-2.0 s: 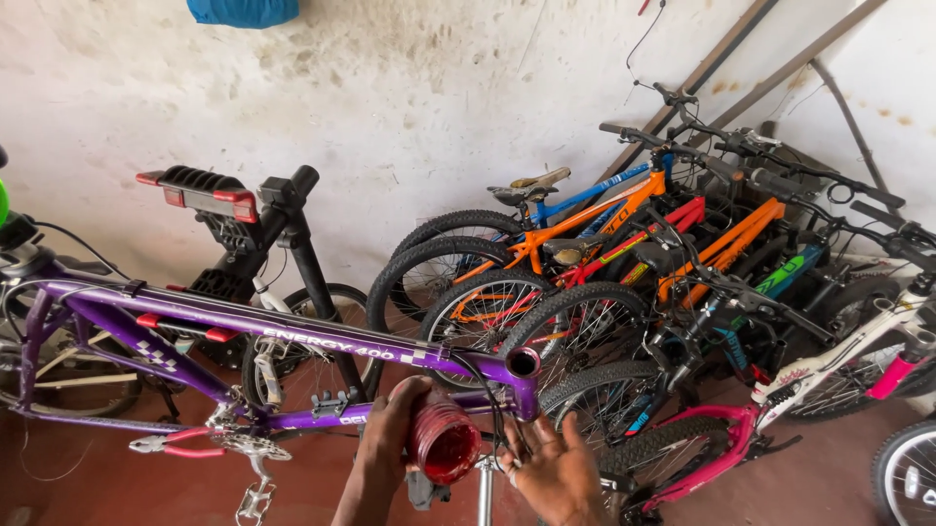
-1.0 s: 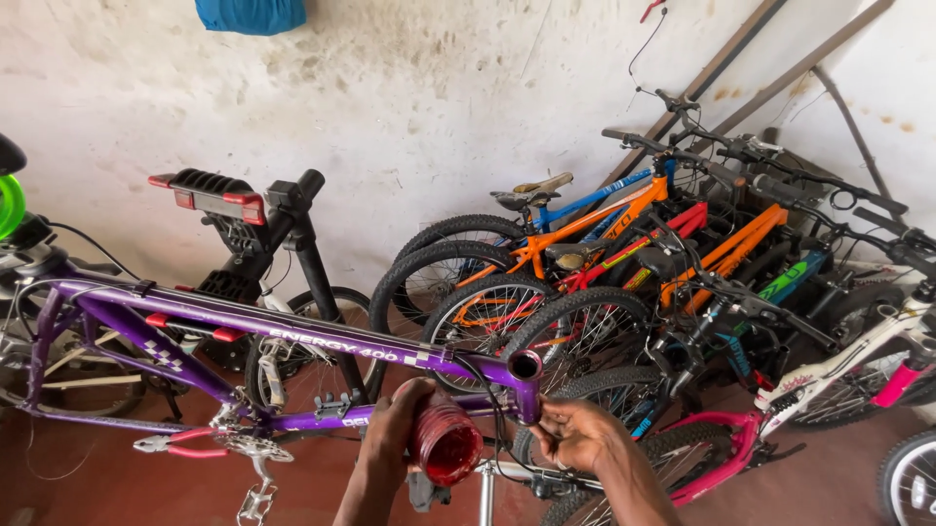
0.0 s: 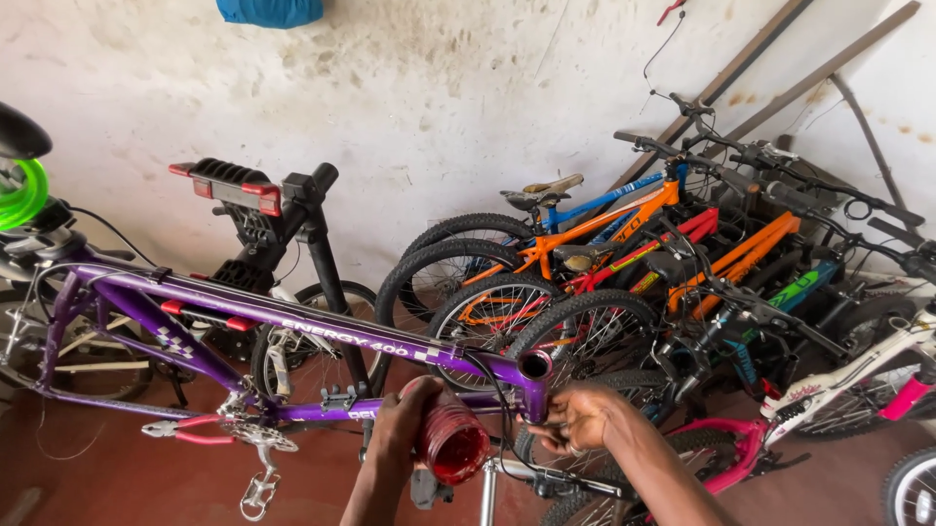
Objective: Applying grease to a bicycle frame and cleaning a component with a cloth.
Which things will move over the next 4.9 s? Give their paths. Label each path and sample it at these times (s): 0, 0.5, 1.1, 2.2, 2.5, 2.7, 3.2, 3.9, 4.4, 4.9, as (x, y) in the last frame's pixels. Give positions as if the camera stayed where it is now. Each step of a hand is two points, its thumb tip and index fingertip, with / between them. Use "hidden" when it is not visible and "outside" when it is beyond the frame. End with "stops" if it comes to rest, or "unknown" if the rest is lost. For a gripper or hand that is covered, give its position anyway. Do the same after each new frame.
right hand: (548, 404)/(544, 411) (534, 383)/(514, 424) (564, 392)/(550, 399) (593, 414)/(542, 416) (594, 443)/(575, 450) (547, 451)/(535, 455) (417, 470)/(434, 446) (522, 482)/(532, 464) (549, 441)/(546, 418) (539, 437)/(523, 422)

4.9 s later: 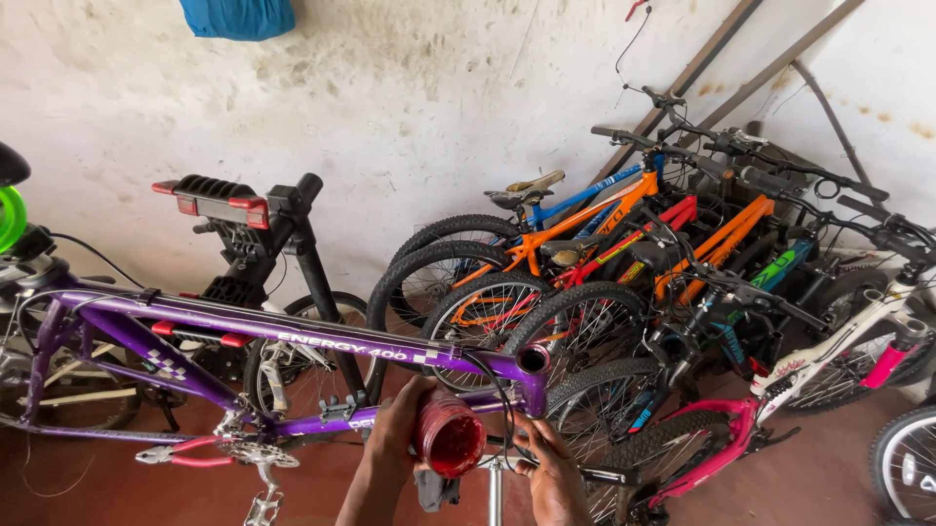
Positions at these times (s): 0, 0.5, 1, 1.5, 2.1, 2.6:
right hand: (537, 432)/(520, 418) (553, 420)/(538, 411) (565, 421)/(543, 423) (569, 429)/(545, 415) (537, 422)/(562, 391) (542, 425)/(537, 411)

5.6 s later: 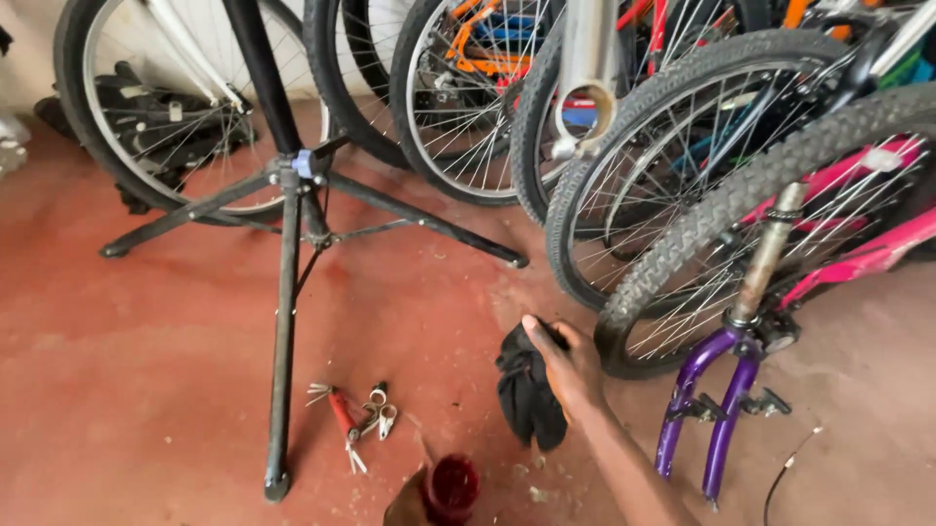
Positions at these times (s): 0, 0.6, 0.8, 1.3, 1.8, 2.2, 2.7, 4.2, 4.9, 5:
black cloth: (529, 386) (551, 423) (546, 431) (502, 480) (510, 467) (503, 459) (565, 405) (540, 398) (531, 431) (520, 454)
handlebar with silver stem: (588, 44) (588, 44) (492, 223) (485, 234) (470, 207) (468, 201) (504, 224) (508, 257) (488, 280) (483, 282)
left hand: (465, 495)/(444, 460) (438, 361)/(482, 353) (464, 367)/(510, 370) (487, 382)/(496, 360) (492, 355)/(502, 325) (493, 342)/(499, 320) (500, 355)/(519, 347) (506, 367)/(519, 340) (511, 378)/(523, 354) (510, 374)/(525, 357)
right hand: (527, 327)/(528, 340) (569, 383)/(570, 386) (552, 404)/(552, 382) (504, 411)/(516, 405) (494, 402)/(494, 397) (506, 371)/(509, 401) (574, 355)/(564, 366) (539, 341)/(531, 338) (524, 403)/(532, 395) (521, 391)/(531, 395)

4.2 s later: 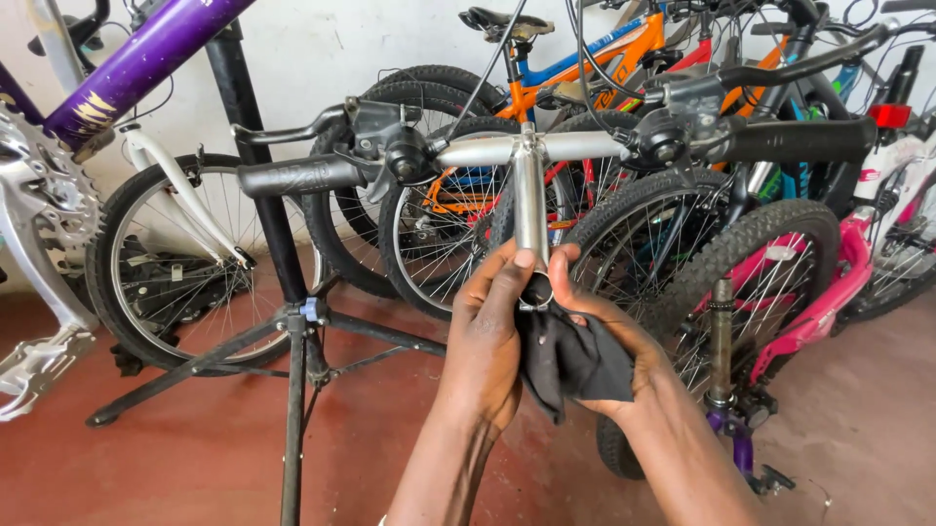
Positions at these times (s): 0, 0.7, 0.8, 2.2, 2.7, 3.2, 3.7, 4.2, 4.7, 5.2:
black cloth: (570, 358) (561, 369) (544, 407) (522, 515) outside outside outside outside outside outside
handlebar with silver stem: (528, 149) (502, 160) (496, 160) (558, 278) stops
left hand: (524, 258)/(542, 236) (531, 275)/(548, 252) (529, 272)/(551, 256) unknown
right hand: (568, 279)/(557, 281) (549, 333)/(561, 328) (545, 314)/(559, 327) (521, 452)/(526, 475) (486, 499)/(501, 511) outside outside outside outside outside

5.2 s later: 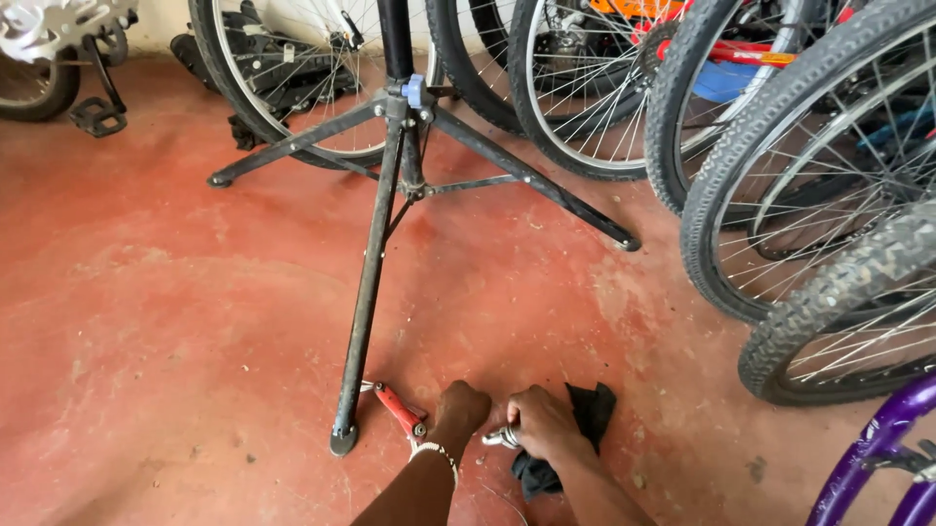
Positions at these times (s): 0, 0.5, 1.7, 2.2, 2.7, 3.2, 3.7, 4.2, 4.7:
black cloth: (567, 443) (571, 411) (606, 380) (622, 384) (611, 350) (632, 319) (625, 330) (633, 333) (626, 339)
bunch of small metal headset rings: (500, 435) (536, 357) (604, 273) (606, 279) (605, 267) (616, 262) (616, 278) (617, 272) (605, 258)
left hand: (473, 401)/(472, 409) (511, 333)/(525, 365) (605, 267)/(588, 285) (612, 257)/(595, 278) (615, 232)/(598, 258) (618, 240)/(611, 265) (628, 256)/(624, 278) (624, 264)/(623, 287) (633, 280)/(622, 282)
right hand: (524, 430)/(516, 426) (551, 359)/(546, 347) (608, 291)/(613, 284) (604, 289)/(606, 280) (658, 282)/(667, 264) (669, 302)/(665, 286) (649, 264)/(631, 282) (666, 263)/(656, 284) (647, 286)/(625, 277)

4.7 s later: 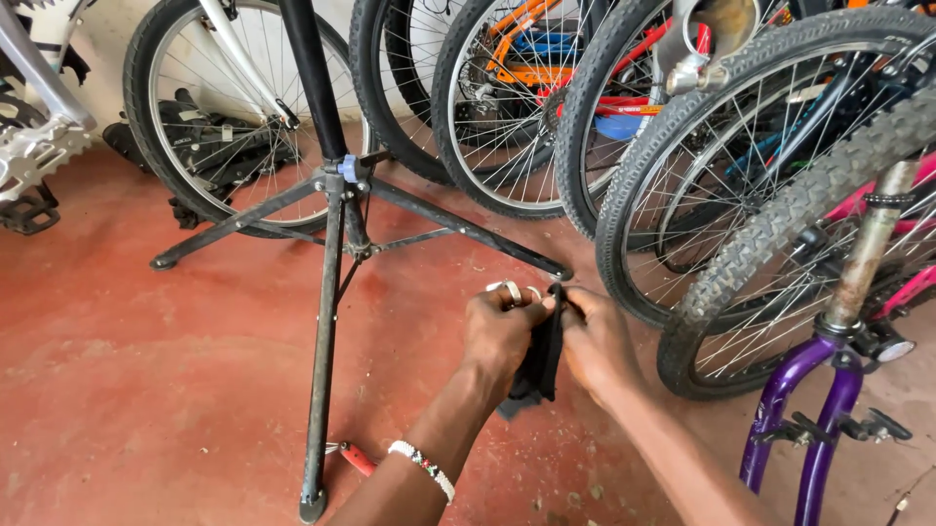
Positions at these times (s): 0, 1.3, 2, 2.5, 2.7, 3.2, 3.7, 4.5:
black cloth: (538, 358) (556, 350) (562, 380) (557, 352) (552, 346) (551, 390) (542, 356) (549, 335)
bunch of small metal headset rings: (515, 294) (526, 281) (481, 283) (524, 285) (506, 278) (532, 285) (526, 277) (522, 273)
left hand: (551, 304)/(543, 307) (539, 267)/(545, 288) (505, 269)/(515, 296) (556, 288)/(543, 302) (545, 281)/(534, 293) (570, 281)/(561, 302) (543, 278)/(543, 290) (558, 291)/(552, 291)
right hand: (560, 309)/(542, 303) (550, 272)/(547, 287) (557, 268)/(552, 293) (573, 249)/(542, 280) (562, 285)/(552, 274) (574, 277)/(575, 297) (553, 279)/(560, 292) (538, 281)/(541, 271)

